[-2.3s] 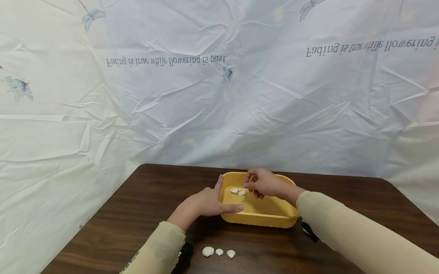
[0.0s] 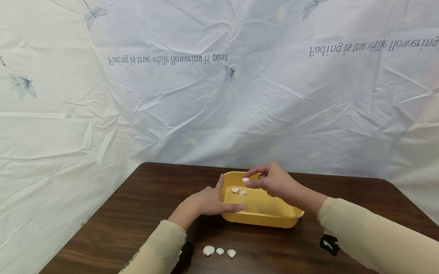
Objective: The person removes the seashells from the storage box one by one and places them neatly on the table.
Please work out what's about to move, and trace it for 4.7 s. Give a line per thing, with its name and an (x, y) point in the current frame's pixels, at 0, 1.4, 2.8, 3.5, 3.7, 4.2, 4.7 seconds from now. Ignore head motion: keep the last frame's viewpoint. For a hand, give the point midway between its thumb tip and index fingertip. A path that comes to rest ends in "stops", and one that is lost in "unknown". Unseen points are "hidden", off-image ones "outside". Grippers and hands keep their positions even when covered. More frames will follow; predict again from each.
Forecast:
small white seashell: (246, 180) (242, 254) stops
right hand: (245, 183) (242, 261) (244, 183) (237, 193) (237, 195) (238, 195) (239, 189)

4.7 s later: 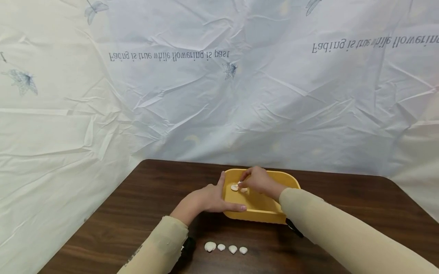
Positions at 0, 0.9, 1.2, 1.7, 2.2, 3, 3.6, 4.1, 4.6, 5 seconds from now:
small white seashell: (240, 183) (247, 181) (247, 180) (247, 181) (249, 178) (250, 174) (252, 242) (256, 253) (252, 252) (249, 247)
right hand: (241, 187) (247, 180) (247, 181) (248, 180) (247, 179) (249, 178) (251, 248) (256, 261) (253, 258) (249, 254)

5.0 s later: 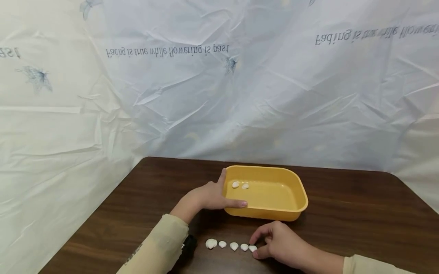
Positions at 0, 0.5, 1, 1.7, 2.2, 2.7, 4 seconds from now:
right hand: (253, 255) (257, 259) (246, 214) (246, 188) (246, 191) stops

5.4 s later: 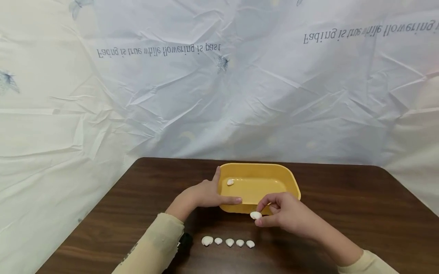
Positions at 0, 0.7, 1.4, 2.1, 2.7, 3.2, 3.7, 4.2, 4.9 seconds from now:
large white ribbed seashell: (256, 215) (264, 243) stops
right hand: (258, 222) (268, 251) (269, 252) (267, 251) (265, 246) (250, 212) (235, 178) (230, 183) (229, 187)

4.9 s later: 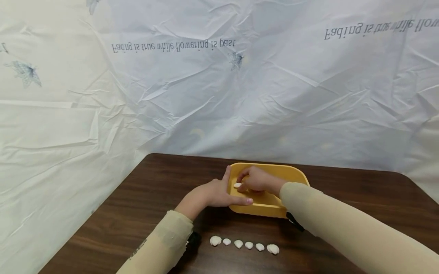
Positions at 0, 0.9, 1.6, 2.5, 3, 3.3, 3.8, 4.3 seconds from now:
medium white seashell: (237, 185) (242, 174) (248, 179) (254, 189) (254, 190) (253, 191) (253, 192) (252, 181)
right hand: (239, 188) (245, 179) (258, 173) (257, 189) (256, 193) (254, 195) (254, 195) (253, 185)

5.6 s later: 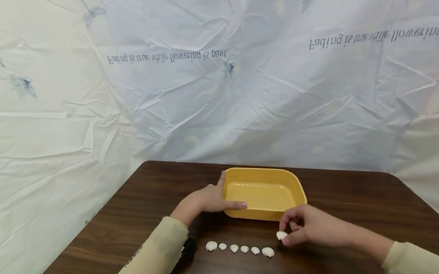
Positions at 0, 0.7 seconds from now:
medium white seashell: (282, 235) (285, 252)
right hand: (286, 240) (287, 255)

